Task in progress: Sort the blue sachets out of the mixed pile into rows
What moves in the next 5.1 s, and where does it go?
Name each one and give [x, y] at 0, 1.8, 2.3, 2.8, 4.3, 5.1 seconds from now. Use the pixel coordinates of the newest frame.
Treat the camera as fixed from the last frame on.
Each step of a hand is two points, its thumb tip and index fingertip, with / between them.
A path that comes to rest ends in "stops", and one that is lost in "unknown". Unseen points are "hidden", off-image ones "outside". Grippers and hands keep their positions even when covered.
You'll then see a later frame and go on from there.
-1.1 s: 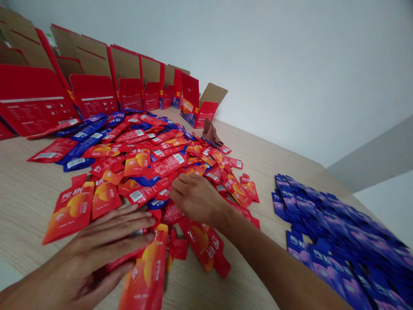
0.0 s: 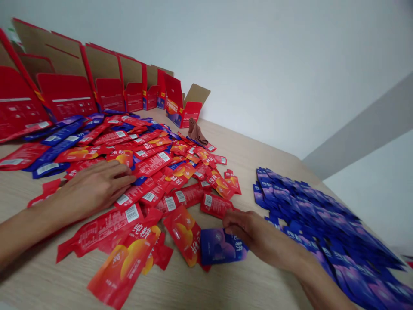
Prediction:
blue sachet: [223, 246] [347, 244] [337, 259] [330, 255] [375, 274] hidden
blue sachet: [139, 181] hidden hidden [139, 167] [239, 247] [323, 251]
right hand: [226, 225]/[228, 239] [327, 247]/[336, 250] [329, 254]/[342, 257] [323, 248]/[336, 248] [227, 264]/[243, 238] [316, 251]/[328, 254]

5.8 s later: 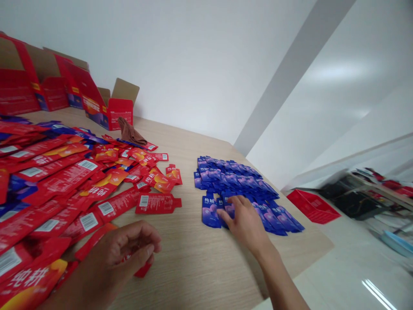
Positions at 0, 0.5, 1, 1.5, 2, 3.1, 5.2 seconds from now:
bunch of blue sachets: hidden hidden [0, 206] [0, 206] outside [2, 200] [169, 234]
right hand: [221, 211]/[225, 204] [213, 224]/[201, 213] [211, 227]/[208, 204] [209, 226]/[208, 208] [208, 227]/[206, 210] [206, 229]/[205, 214] unknown

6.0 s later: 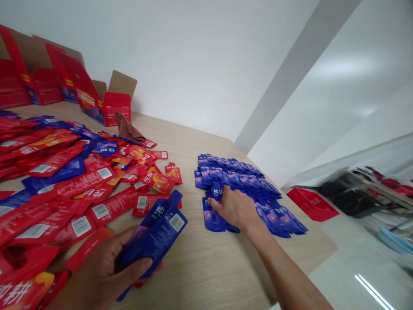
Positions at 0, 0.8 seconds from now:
right hand: [212, 196]/[225, 195] [184, 225]/[183, 199]

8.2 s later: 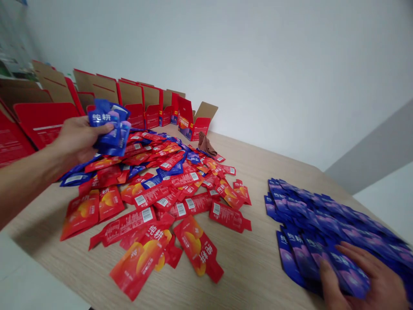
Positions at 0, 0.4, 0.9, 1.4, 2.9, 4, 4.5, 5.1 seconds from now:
blue sachet: [122, 138] [256, 249] outside [264, 306] hidden hidden hidden hidden
blue sachet: [120, 115] [279, 213] [277, 219] [270, 223] [325, 287] [325, 286] outside outside
blue sachet: [107, 128] [235, 230] [234, 230] [227, 232] [246, 271] [230, 253] [235, 255] [241, 259]
left hand: [122, 127]/[116, 119] [257, 222]/[243, 214] [260, 229]/[237, 220] [243, 231]/[227, 220] [268, 271]/[256, 267] [249, 253]/[237, 231] unknown
right hand: [315, 256]/[325, 246] [251, 256]/[242, 244] outside outside [294, 267]/[283, 247] [284, 301]/[298, 300] outside outside

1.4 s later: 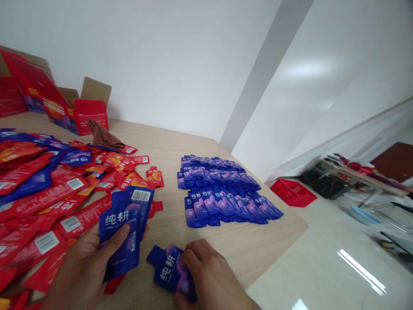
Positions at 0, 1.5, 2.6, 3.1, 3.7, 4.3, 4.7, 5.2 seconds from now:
blue sachet: [142, 207] [171, 239] [179, 235] [250, 198] [250, 205] [262, 206] stops
blue sachet: [121, 236] [142, 262] [129, 254] [132, 254] [136, 254] [139, 249] [142, 243] [173, 235]
left hand: [133, 226]/[128, 220] [156, 248]/[160, 247] [143, 242]/[145, 223] unknown
right hand: [183, 302]/[177, 273] [170, 231]/[174, 216] [176, 259]/[181, 252] [250, 199]/[255, 200] [243, 199]/[247, 200] [130, 268]/[143, 250] [129, 273]/[144, 243] [176, 249]/[179, 228]

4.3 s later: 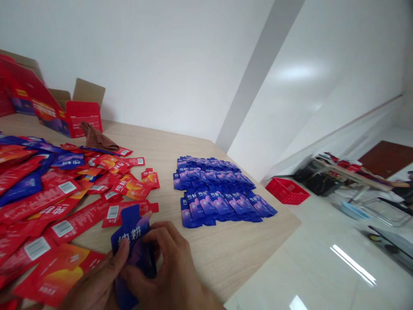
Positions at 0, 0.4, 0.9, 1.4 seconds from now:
blue sachet: [134, 251] [137, 245] [168, 236] [255, 200]
right hand: [125, 271]/[137, 252] [124, 276]/[139, 245] [172, 249]/[174, 229] [256, 201]/[256, 202]

